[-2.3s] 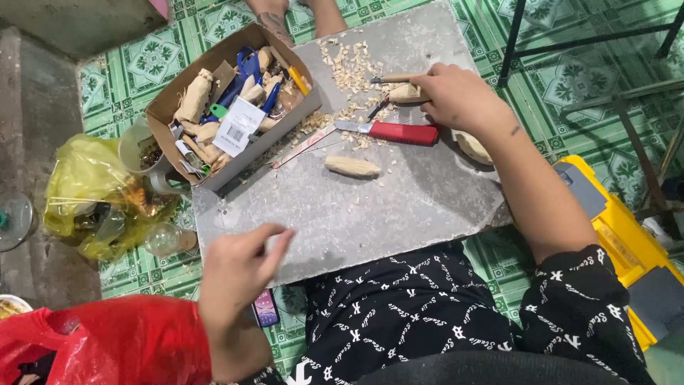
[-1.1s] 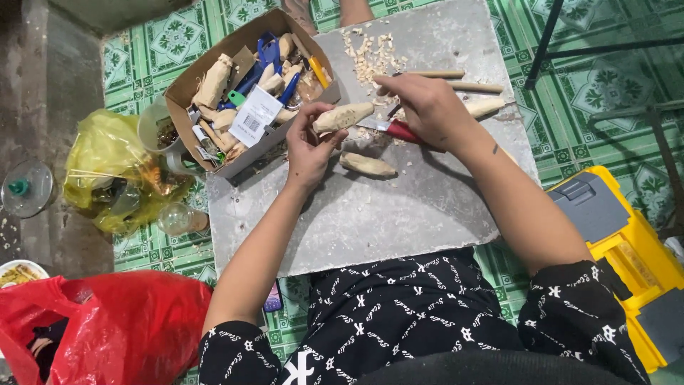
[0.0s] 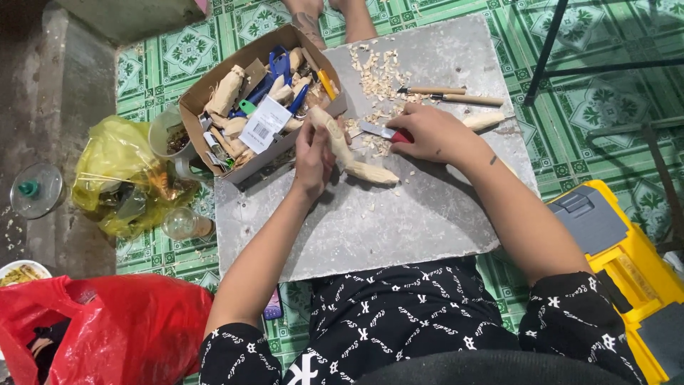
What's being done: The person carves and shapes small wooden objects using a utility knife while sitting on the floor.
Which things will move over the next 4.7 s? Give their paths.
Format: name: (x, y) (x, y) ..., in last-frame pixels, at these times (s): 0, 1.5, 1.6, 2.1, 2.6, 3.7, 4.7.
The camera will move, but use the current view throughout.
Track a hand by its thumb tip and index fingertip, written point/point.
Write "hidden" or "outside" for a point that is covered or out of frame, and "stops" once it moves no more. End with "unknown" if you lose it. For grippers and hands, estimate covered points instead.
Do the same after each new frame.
red-handled utility knife: (393, 135) (367, 151) (366, 150) (365, 145) (370, 132) (376, 123) (376, 126)
left hand: (317, 125)/(330, 120) (370, 157)/(358, 145) (371, 161)/(359, 150) (375, 152)/(351, 149) (361, 140)/(340, 139) (331, 139)/(338, 117) (337, 134)/(343, 108)
right hand: (393, 147)/(393, 125) (368, 159)/(355, 139) (370, 157)/(355, 137) (370, 151)/(357, 129) (368, 141)/(363, 115) (374, 136)/(367, 102) (372, 137)/(364, 108)

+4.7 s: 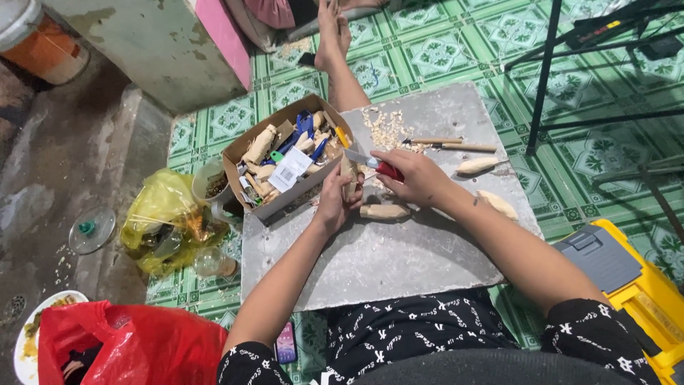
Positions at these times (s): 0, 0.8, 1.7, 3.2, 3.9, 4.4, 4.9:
red-handled utility knife: (379, 166) (375, 174) (378, 187) (376, 182) (375, 182) (375, 176) (378, 174)
carved wooden piece with pencil markings: (348, 175) (354, 178) (358, 181) (349, 176) (348, 174) (339, 176) (362, 190)
left hand: (351, 177)/(356, 157) (363, 189)/(361, 183) (379, 200)/(372, 183) (378, 192)/(363, 174) (379, 187)/(362, 172) (365, 177)/(352, 179) (373, 196)/(363, 172)
right hand: (379, 178)/(371, 154) (376, 184)/(370, 161) (383, 196)/(376, 179) (380, 193)/(377, 172) (379, 191)/(375, 170) (379, 186)/(378, 164) (380, 186)/(374, 159)

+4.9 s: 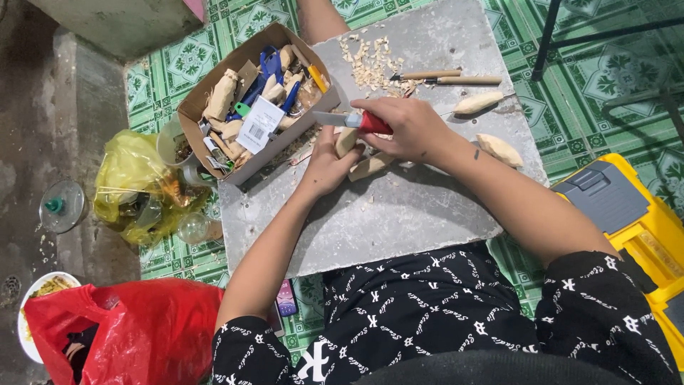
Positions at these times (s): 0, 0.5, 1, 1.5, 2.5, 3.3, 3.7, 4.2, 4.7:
carved wooden piece with pencil markings: (346, 140) (342, 139) (321, 129) (329, 131) (339, 126) (340, 138) (340, 143) (340, 145) (343, 132)
left hand: (358, 146)/(346, 117) (358, 140)/(347, 126) (349, 132)/(344, 115) (341, 131)/(340, 130) (360, 142)/(351, 128) (338, 132)/(350, 111) (331, 134)/(353, 116) (331, 138)/(354, 119) (354, 153)/(353, 142)
right hand: (365, 136)/(355, 103) (370, 136)/(361, 112) (370, 137)/(362, 113) (368, 133)/(362, 110) (367, 134)/(362, 107) (369, 124)/(364, 100) (369, 127)/(366, 104) (367, 132)/(363, 108) (368, 141)/(363, 118)

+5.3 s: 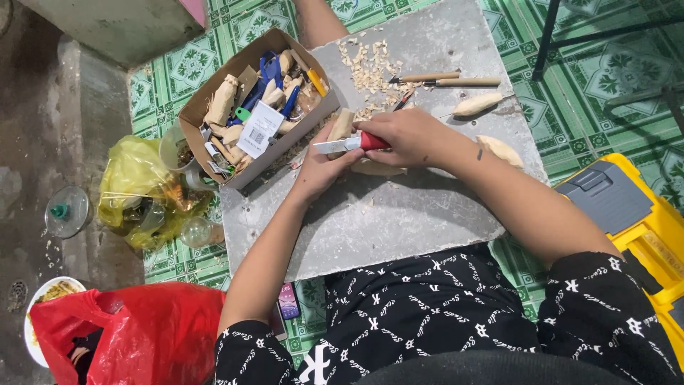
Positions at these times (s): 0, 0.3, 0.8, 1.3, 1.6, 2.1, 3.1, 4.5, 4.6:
red-handled utility knife: (361, 141) (361, 142) (362, 144) (363, 143) (362, 141) (362, 140) (360, 138) (366, 122) (366, 122)
carved wooden piece with pencil markings: (341, 130) (341, 131) (340, 132) (338, 132) (337, 132) (335, 130) (333, 128) stops
left hand: (365, 149)/(355, 130) (367, 152)/(355, 130) (369, 155)/(354, 129) (371, 154)/(352, 134) (370, 152)/(351, 134) (370, 148)/(350, 133) (368, 143)/(347, 145) (315, 132)/(332, 117) (318, 136)/(334, 120)
right hand: (371, 153)/(360, 129) (372, 155)/(361, 131) (372, 157)/(362, 135) (373, 155)/(362, 131) (372, 154)/(361, 127) (372, 152)/(360, 123) (370, 151)/(355, 118) (367, 135)/(362, 108) (367, 134)/(362, 107)

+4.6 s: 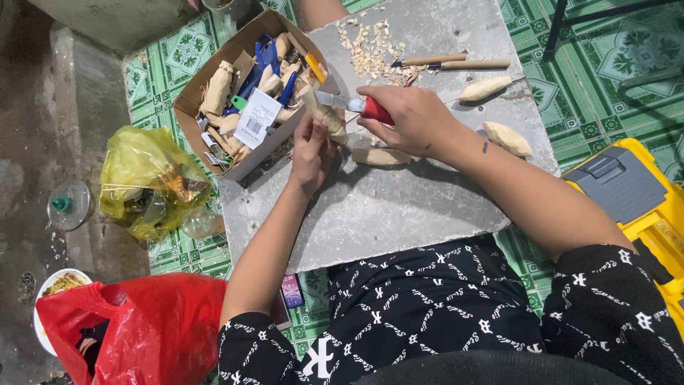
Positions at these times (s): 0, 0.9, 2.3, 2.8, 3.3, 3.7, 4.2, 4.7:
red-handled utility knife: (364, 107) (374, 95) (362, 133) (360, 140) (360, 144) (359, 144) (360, 143) (361, 137)
carved wooden piece with pencil markings: (325, 115) (333, 120) (344, 123) (338, 126) (337, 127) (339, 127) (338, 127) (334, 123)
left hand: (315, 123)/(331, 105) (336, 134)/(325, 111) (356, 148)/(357, 113) (357, 155)/(353, 137) (358, 160)/(351, 140) (357, 157)/(350, 137) (362, 156)/(352, 138) (365, 146)/(348, 140)
right hand: (366, 120)/(360, 90) (371, 110)/(371, 75) (366, 147)/(366, 122) (366, 153)/(365, 130) (366, 155)/(366, 134) (367, 155)/(367, 136) (367, 155)/(367, 135) (366, 149)/(365, 127)

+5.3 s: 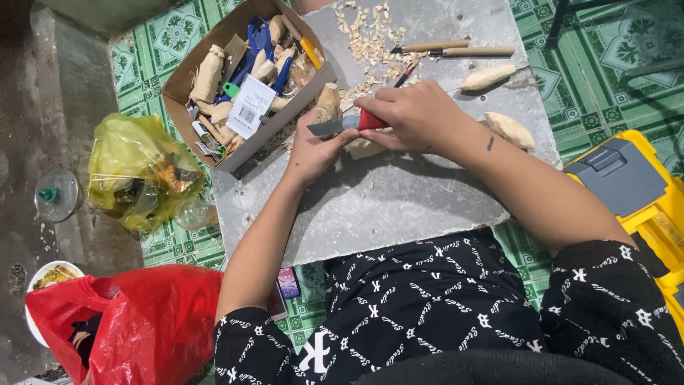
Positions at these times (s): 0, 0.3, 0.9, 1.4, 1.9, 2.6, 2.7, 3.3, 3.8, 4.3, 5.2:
left hand: (363, 125)/(342, 131) (365, 125)/(345, 131) (363, 134)/(345, 122) (368, 142)/(345, 121) (367, 141)/(343, 126) (361, 146)/(346, 121) (362, 148)/(349, 122) (370, 151)/(353, 114) (364, 139)/(347, 111) (364, 140)/(347, 104) (375, 139)/(351, 104)

